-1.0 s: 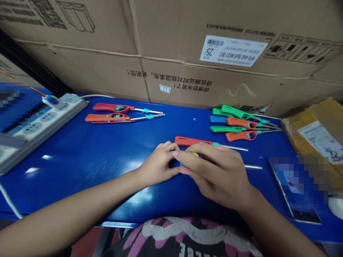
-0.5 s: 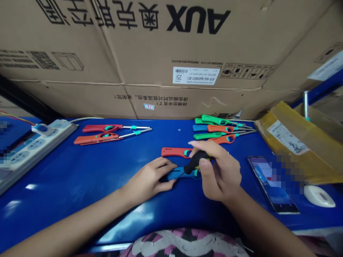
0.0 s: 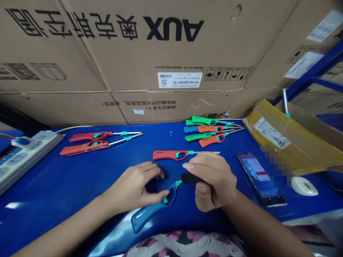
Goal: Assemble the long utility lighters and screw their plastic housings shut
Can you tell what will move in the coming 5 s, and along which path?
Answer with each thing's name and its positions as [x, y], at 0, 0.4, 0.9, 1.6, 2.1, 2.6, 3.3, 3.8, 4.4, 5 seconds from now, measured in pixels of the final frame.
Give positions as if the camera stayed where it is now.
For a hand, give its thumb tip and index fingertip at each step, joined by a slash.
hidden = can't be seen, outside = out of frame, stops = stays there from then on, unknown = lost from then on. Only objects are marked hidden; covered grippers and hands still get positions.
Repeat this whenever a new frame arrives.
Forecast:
black and yellow screwdriver: [190, 178] [192, 177] [207, 176] [193, 155] [185, 136] [182, 136] [183, 150] [180, 154] [175, 163] [174, 165]
blue utility lighter: [169, 196] [176, 190] [192, 132] [201, 125] [206, 127] stops
red utility lighter: [180, 155] [180, 155] [180, 155] [180, 155] [180, 163] [186, 172] stops
left hand: [167, 192]/[163, 182] [148, 203]/[156, 194] [178, 143]/[178, 136] [199, 123]/[196, 117] [161, 174]/[164, 166] [164, 188]/[169, 174] [162, 176]/[163, 172] [162, 177]/[164, 176] [168, 188]/[167, 171] [167, 187]/[168, 174]
right hand: [199, 185]/[184, 169] [199, 183]/[183, 168] [201, 178]/[220, 167] [188, 164]/[187, 147] [184, 137]/[184, 131] [182, 138]/[182, 132] [197, 134]/[192, 136] [191, 142]/[187, 141] [184, 156]/[178, 148] [177, 163]/[172, 153]

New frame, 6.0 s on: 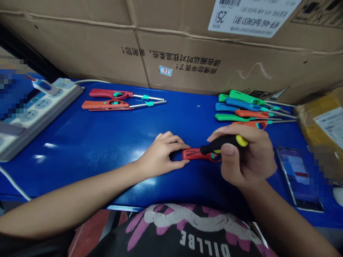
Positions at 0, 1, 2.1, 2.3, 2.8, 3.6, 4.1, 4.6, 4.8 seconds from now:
black and yellow screwdriver: [218, 145] [211, 141] [208, 146] [208, 149] [210, 147] [212, 153] [209, 146] [210, 145] [209, 152]
right hand: [217, 145]/[218, 129] [205, 144]/[206, 117] [206, 152]/[200, 124] [207, 154]/[199, 130] [200, 149]/[202, 121] [207, 150]/[201, 138] [207, 152]/[204, 125] [213, 149]/[210, 117] [205, 154]/[205, 131]

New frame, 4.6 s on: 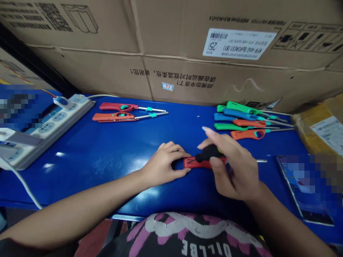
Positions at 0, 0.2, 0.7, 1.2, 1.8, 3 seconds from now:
right hand: [210, 157]/[205, 129] [204, 161]/[202, 141] [212, 155]/[205, 129] [206, 151]/[206, 129] [202, 162]/[198, 145] [209, 159]/[203, 140]

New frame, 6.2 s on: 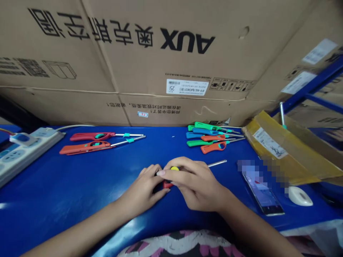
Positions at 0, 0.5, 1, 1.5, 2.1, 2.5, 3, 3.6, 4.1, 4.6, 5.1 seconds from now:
black and yellow screwdriver: [173, 172] [178, 171] [213, 182] [205, 170] [194, 144] [179, 148] [173, 157] [172, 147] stops
red utility lighter: [182, 177] [187, 173] [200, 164] [213, 155] [219, 156] stops
orange lighter housing base: [85, 149] [85, 149] [85, 149] [85, 149] [95, 155] [147, 173] [153, 175] [158, 175] [157, 177] [157, 178] [159, 180]
orange lighter housing cover: [84, 146] [84, 146] [84, 146] [84, 146] [94, 151] [147, 168] [154, 170] [160, 161] stops
metal lighter nozzle with teal collar: [129, 141] [129, 141] [129, 141] [129, 141] [140, 151] [182, 181] [186, 171] [197, 168] [197, 169] [197, 173] hidden
teal lighter trigger: hidden hidden hidden hidden hidden hidden [160, 168] [166, 171] [166, 172] [166, 173] [169, 168]
right hand: [175, 179]/[159, 175] [178, 175]/[169, 168] [201, 173]/[202, 176] [211, 165]/[211, 154] [196, 142]/[193, 132] [185, 150]/[179, 142] [177, 162]/[174, 154] [175, 160]/[177, 161] [168, 173]/[170, 169] [166, 178]/[170, 173] [169, 171]/[169, 168]

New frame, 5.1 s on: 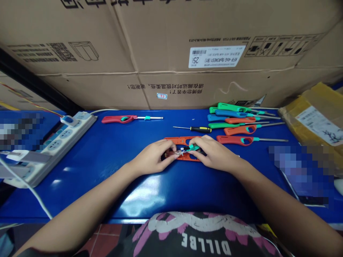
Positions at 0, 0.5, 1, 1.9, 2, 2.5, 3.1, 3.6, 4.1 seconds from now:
left hand: [178, 156]/[176, 155] [179, 156]/[177, 153] [178, 156]/[177, 154] [179, 152]/[178, 149] [179, 152]/[177, 149] [176, 152]/[179, 146] [181, 169]/[181, 160] [174, 150]/[179, 138] [174, 149]/[178, 139]
right hand: [190, 152]/[190, 149] [190, 153]/[188, 154] [191, 153]/[191, 156] [192, 151]/[189, 148] [191, 152]/[190, 147] [201, 145]/[198, 147] [209, 149]/[209, 149] [212, 152]/[211, 152] [207, 154]/[211, 154]

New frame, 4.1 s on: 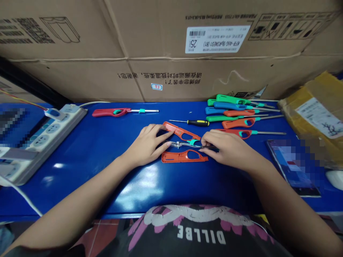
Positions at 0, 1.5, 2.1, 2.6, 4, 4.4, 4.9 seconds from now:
metal lighter nozzle with teal collar: [211, 148] [212, 149] [210, 155] [208, 156] [215, 152] [218, 151] [217, 150]
left hand: [170, 144]/[174, 133] [176, 154]/[173, 148] [188, 162]/[189, 150] [185, 158]/[188, 154] [178, 154]/[183, 150] stops
right hand: [204, 148]/[208, 149] [206, 151]/[205, 152] [198, 157]/[194, 158] [195, 159]/[190, 159] [207, 155]/[206, 154] [207, 153]/[208, 153] [205, 152]/[208, 153]

